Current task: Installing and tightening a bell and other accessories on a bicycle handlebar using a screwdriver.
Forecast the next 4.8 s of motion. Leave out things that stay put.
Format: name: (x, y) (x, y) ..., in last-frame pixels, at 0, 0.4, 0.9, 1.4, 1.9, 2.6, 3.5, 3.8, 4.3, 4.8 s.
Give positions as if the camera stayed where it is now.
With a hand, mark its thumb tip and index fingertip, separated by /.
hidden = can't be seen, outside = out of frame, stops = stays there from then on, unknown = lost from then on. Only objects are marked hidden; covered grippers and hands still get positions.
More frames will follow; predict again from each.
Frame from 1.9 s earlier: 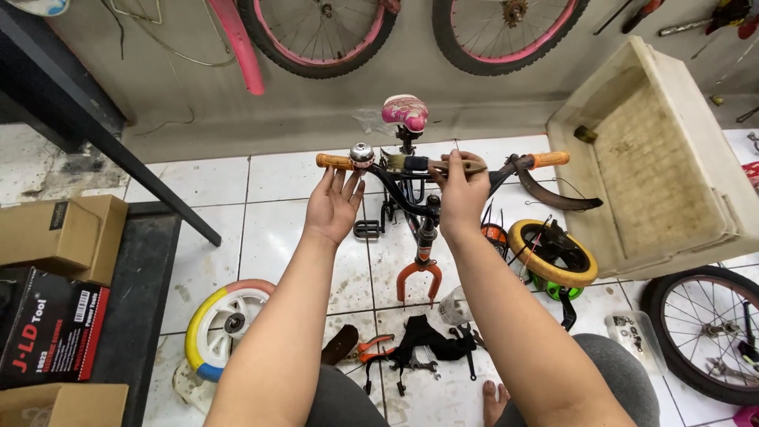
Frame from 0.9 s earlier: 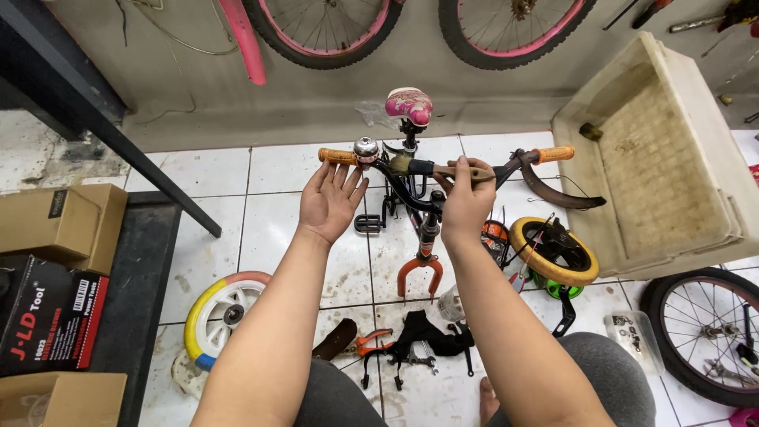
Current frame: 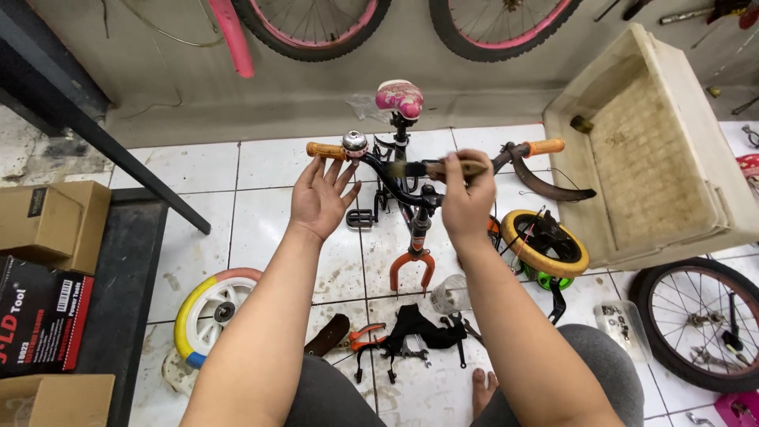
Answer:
wooden-handled paintbrush: (436, 170) (451, 187) (433, 192) (430, 187) (423, 196) (433, 184) (459, 184) (488, 181) (466, 182) (471, 180)
right hand: (454, 153)/(454, 153) (459, 169)/(462, 170) (438, 177)/(438, 182) (435, 172)/(440, 177) (421, 185)/(424, 185) (429, 176)/(432, 175) (466, 170)/(467, 176) (494, 165)/(496, 172) (473, 170)/(476, 173) (471, 173)/(474, 175)

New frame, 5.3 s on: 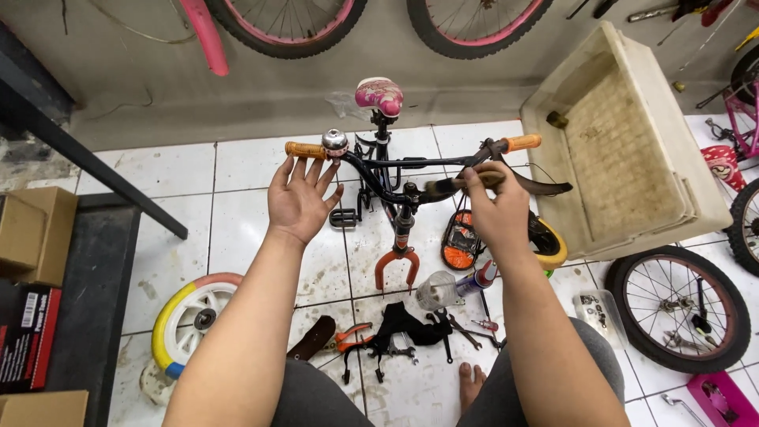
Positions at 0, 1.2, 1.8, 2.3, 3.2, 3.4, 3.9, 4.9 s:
wooden-handled paintbrush: (463, 181) (465, 186) (413, 158) (457, 158) (439, 164) (439, 164) (467, 159) (528, 153)
left hand: (291, 157)/(305, 151) (292, 156)/(305, 150) (292, 156)/(309, 149) (293, 153)/(311, 147) (291, 153)/(262, 151) (293, 153)/(273, 143) (309, 165)/(270, 147) (324, 193)/(296, 141)
right hand: (470, 169)/(469, 173) (470, 176)/(471, 180) (415, 152)/(413, 151) (466, 151)/(465, 154) (449, 154)/(446, 155) (440, 157)/(438, 158) (472, 148)/(470, 149) (536, 147)/(536, 146)

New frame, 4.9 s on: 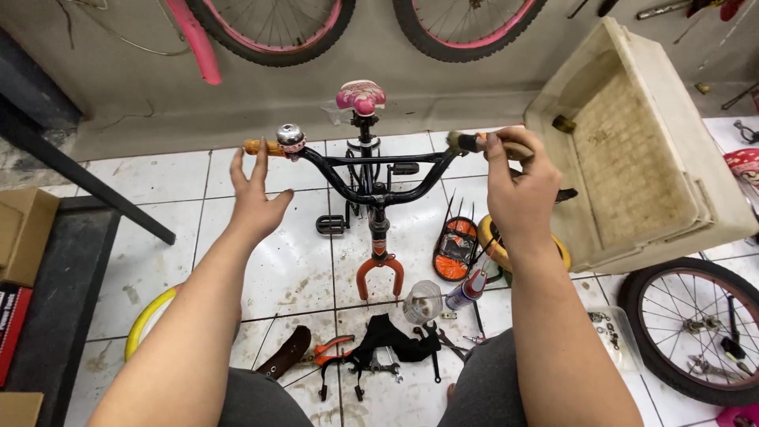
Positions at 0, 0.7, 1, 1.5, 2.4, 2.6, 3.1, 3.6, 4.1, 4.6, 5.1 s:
wooden-handled paintbrush: (486, 144) (452, 166) (429, 162) (410, 171) (431, 174) (412, 193) (420, 198) (436, 192) (466, 171) (474, 167) (485, 160)
right hand: (493, 136)/(495, 136) (452, 161)/(450, 162) (431, 167)/(429, 159) (410, 174)/(406, 166) (426, 182)/(424, 172) (413, 193)/(412, 181) (415, 193)/(416, 187) (434, 188)/(433, 182) (466, 164)/(468, 161) (477, 156)/(480, 154) (491, 147)/(499, 147)

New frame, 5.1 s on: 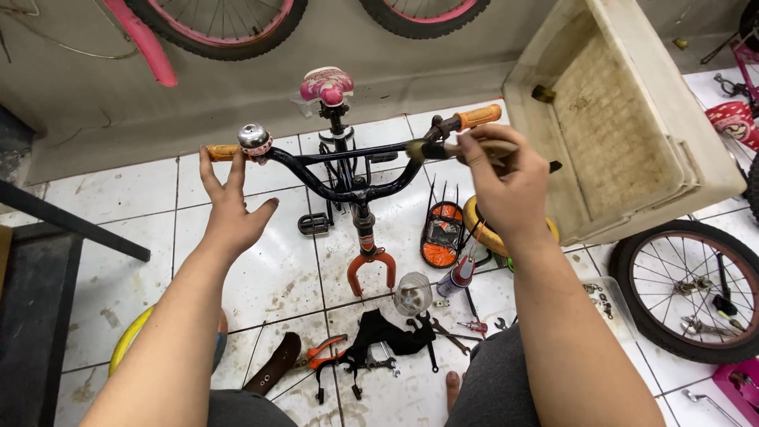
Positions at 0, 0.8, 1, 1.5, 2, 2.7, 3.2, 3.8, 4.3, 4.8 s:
wooden-handled paintbrush: (459, 151) (504, 124) (494, 128) (514, 124) (499, 129) (514, 127) (481, 140) (424, 177) (366, 229) (366, 234)
left hand: (274, 201)/(239, 148) (274, 206)/(241, 148) (274, 207)/(238, 148) (275, 210)/(238, 152) (277, 200)/(239, 149) (229, 158)/(203, 145) (228, 158)/(205, 148) (228, 161)/(208, 151) (218, 161)/(202, 146) (219, 161)/(199, 145)
right hand: (463, 135)/(472, 134) (523, 107)/(528, 108) (497, 111)/(508, 113) (528, 104)/(533, 107) (503, 109)/(513, 112) (531, 106)/(537, 110) (492, 121)/(496, 124) (432, 161)/(434, 157) (377, 250)/(359, 253) (376, 263)/(360, 263)

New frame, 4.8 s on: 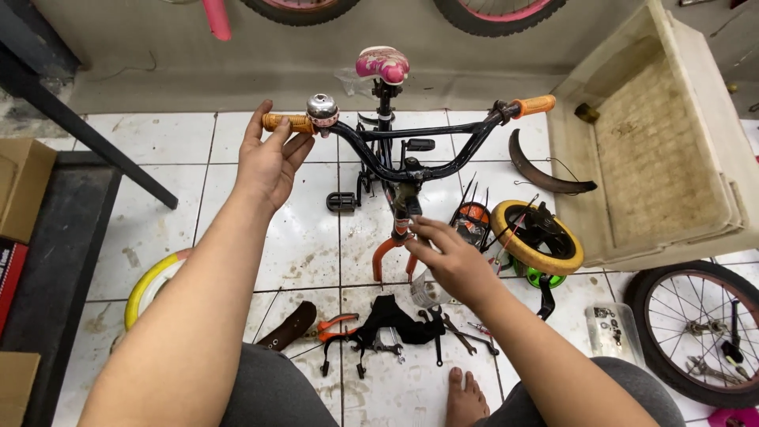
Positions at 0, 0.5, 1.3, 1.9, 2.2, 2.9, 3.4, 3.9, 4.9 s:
wooden-handled paintbrush: (414, 216) (405, 228) (410, 225) (417, 213) (416, 222) (438, 200) (435, 204) (429, 209) (419, 233)
right hand: (419, 245)/(404, 243) (411, 252)/(394, 250) (410, 254)/(397, 248) (414, 243)/(396, 233) (414, 244)/(400, 240) (438, 230)/(422, 227) (439, 225)/(429, 220) (437, 228)/(425, 220) (432, 242)/(416, 234)

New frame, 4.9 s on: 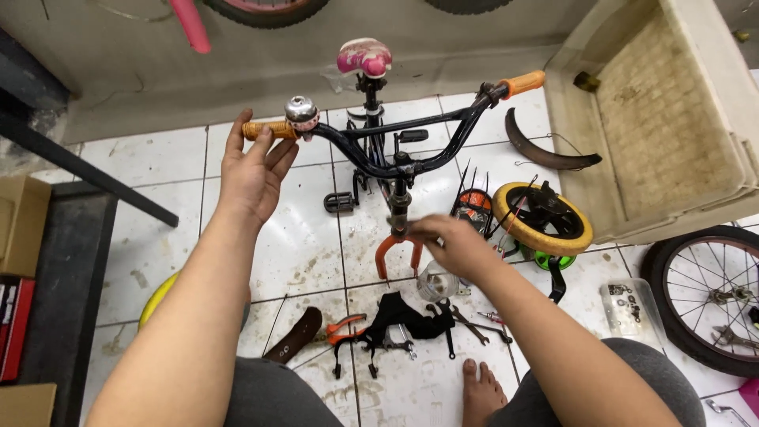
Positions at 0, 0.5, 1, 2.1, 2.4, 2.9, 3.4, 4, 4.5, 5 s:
wooden-handled paintbrush: (409, 229) (413, 233) (417, 229) (466, 203) (452, 185) (432, 195) (435, 215) (425, 221) (435, 212) (438, 211)
small black bicycle frame with orange grips, bell and pink seat: (400, 170) (400, 168) (395, 168) (451, 155) (437, 153) (426, 158) (428, 152) (426, 154) (430, 158) (430, 161)
left hand: (265, 126)/(245, 109) (267, 126)/(234, 111) (312, 140)/(276, 109) (433, 113)/(370, 110) (412, 116)/(408, 117) (394, 116)/(392, 121) (397, 122)/(397, 125) (397, 138)/(356, 115) (426, 133)/(420, 95) (438, 143)/(429, 98)
right hand: (423, 237)/(406, 231) (421, 237)/(408, 230) (420, 230)/(416, 225) (459, 204)/(455, 200) (441, 182)/(441, 179) (433, 186)/(433, 185) (436, 223)/(430, 215) (430, 220)/(422, 214) (437, 213)/(432, 210) (445, 213)/(437, 209)

